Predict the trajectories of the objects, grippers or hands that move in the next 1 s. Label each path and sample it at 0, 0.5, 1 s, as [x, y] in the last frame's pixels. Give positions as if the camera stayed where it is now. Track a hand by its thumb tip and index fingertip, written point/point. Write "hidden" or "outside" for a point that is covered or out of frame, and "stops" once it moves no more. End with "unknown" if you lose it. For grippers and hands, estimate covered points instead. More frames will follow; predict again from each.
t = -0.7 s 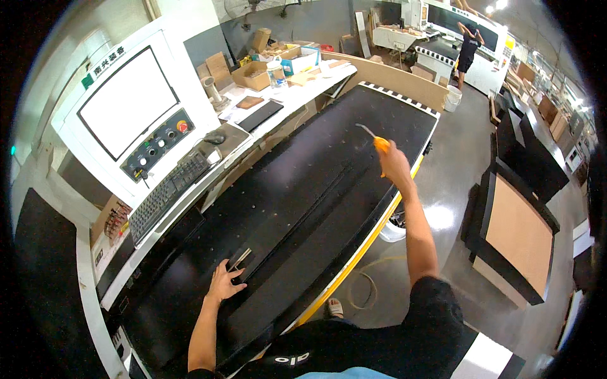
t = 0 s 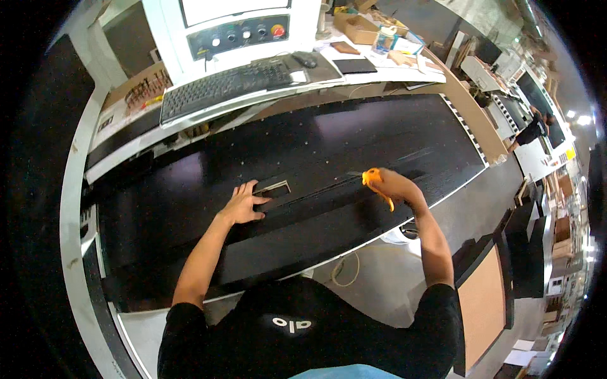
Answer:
yellow air blow gun: [373, 179] [318, 177] [235, 193]
left hand: [260, 219]/[267, 201] [263, 215]/[268, 192] [274, 212]/[277, 185]
right hand: [372, 175]/[379, 174] [317, 182]/[327, 178] [238, 203]/[247, 187]

